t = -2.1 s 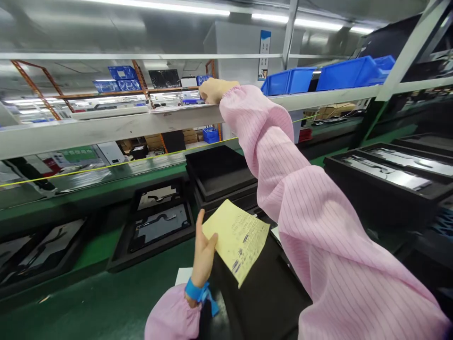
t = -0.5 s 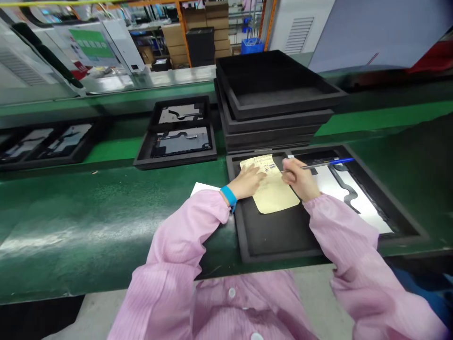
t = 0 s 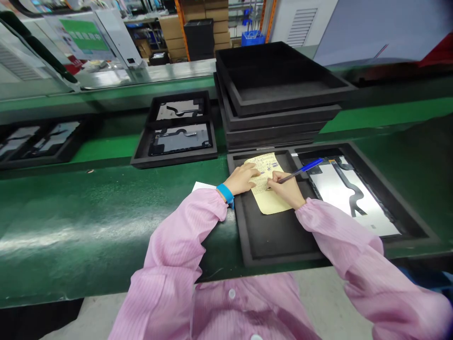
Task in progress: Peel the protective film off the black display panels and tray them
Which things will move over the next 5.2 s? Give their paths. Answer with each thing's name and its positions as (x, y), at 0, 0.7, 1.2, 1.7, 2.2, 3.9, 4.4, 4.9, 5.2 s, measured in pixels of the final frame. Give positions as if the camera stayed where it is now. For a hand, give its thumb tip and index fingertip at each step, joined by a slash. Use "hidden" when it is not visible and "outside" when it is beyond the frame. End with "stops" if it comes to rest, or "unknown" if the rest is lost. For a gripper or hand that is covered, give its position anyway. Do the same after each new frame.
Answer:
yellow paper sheet: (270, 184) (269, 184) (268, 184) (270, 183) (208, 175) (211, 198) stops
blue-capped pen: (297, 172) (296, 174) (296, 174) (317, 170) (251, 196) (215, 190) stops
left hand: (253, 184)/(260, 175) (253, 184)/(260, 175) (253, 185)/(262, 163) (252, 178)/(260, 163) (190, 170)/(196, 165) (276, 230)/(261, 203) (270, 223)/(258, 207) (262, 223)/(247, 209) (269, 227)/(250, 211)
right hand: (263, 175)/(275, 185) (263, 175)/(273, 184) (263, 174)/(270, 182) (278, 163)/(281, 175) (238, 176)/(231, 172) (328, 153)/(319, 162) (295, 162)/(289, 163) (301, 165)/(297, 172) (300, 166)/(297, 175)

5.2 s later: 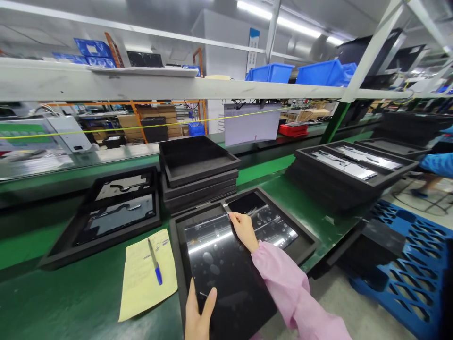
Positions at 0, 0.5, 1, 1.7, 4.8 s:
black display panel with film: (228, 276) (229, 277) (229, 278) (229, 279) (177, 332)
left hand: (208, 282)/(196, 273) (211, 283)/(198, 271) (211, 281)/(197, 270) (210, 283)/(198, 271) outside

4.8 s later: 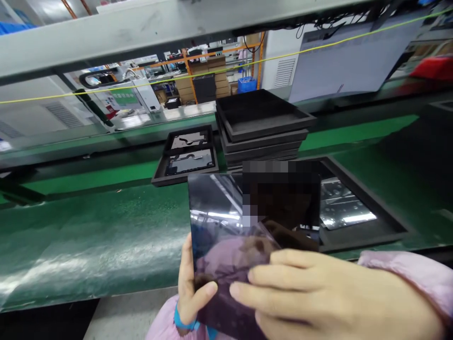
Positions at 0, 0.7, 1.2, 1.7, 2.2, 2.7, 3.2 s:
black display panel with film: (253, 244) (267, 229) (285, 208) (292, 203) (273, 212) (267, 211) (267, 211)
black display panel with film: (342, 198) (342, 198) (342, 198) (342, 198) (342, 198) (332, 197) (279, 180)
left hand: (211, 271)/(189, 230) (202, 208)/(200, 183) (210, 202)/(209, 177) (232, 192)/(227, 171) (255, 210)/(244, 197) (257, 216)/(245, 197) (276, 224)/(268, 195)
right hand: (294, 338)/(267, 310) (270, 164)/(282, 174) (299, 145)/(299, 155) (301, 152)/(302, 154) (299, 191)/(299, 182) (313, 187)/(319, 191) (316, 116)/(287, 144)

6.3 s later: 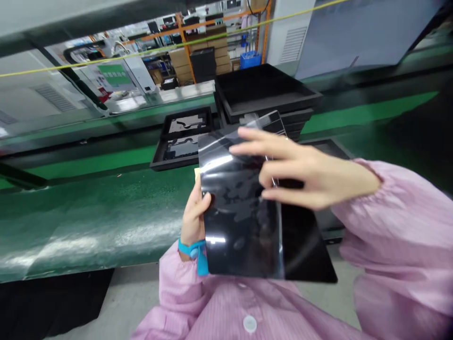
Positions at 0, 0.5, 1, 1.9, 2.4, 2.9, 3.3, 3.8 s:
black display panel with film: (258, 208) (262, 200) (280, 190) (268, 192) (277, 205) (263, 211) (338, 177) (320, 183)
black foam tray: (319, 184) (319, 184) (319, 184) (319, 184) (319, 184) (319, 184) (319, 184) (304, 190)
left hand: (211, 192)/(207, 168) (202, 184)/(202, 166) (213, 178)/(206, 157) (230, 216)/(211, 176) (221, 238)/(210, 192) (232, 204)/(209, 178) (268, 206)/(257, 182) (245, 219)/(234, 199)
right hand: (269, 190)/(276, 192) (262, 135)/(279, 143) (268, 136)/(284, 147) unknown

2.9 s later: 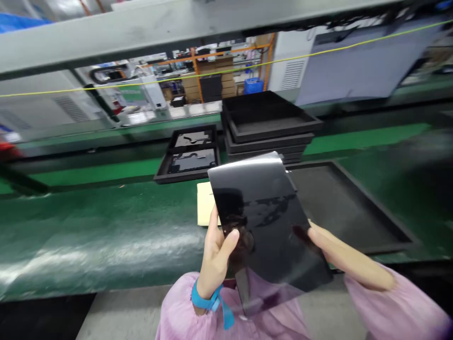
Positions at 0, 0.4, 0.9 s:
black display panel with film: (269, 234) (346, 202) (326, 206)
left hand: (239, 226)/(215, 196) (275, 230)/(263, 202) (249, 241)/(238, 218)
right hand: (306, 227)/(289, 212) (373, 190)/(362, 181) (345, 191)/(346, 186)

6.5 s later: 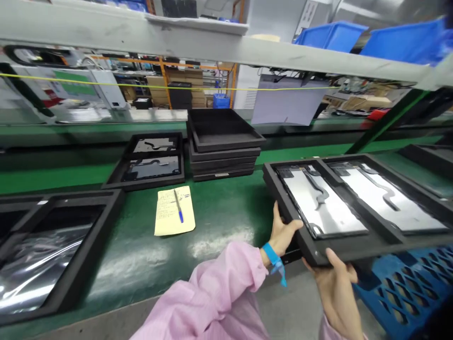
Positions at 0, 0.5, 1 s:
black foam tray with two silver-backed panels: (350, 203) (270, 223) (246, 209)
left hand: (302, 223)/(277, 201) (208, 243)/(211, 220) (167, 229)/(171, 223)

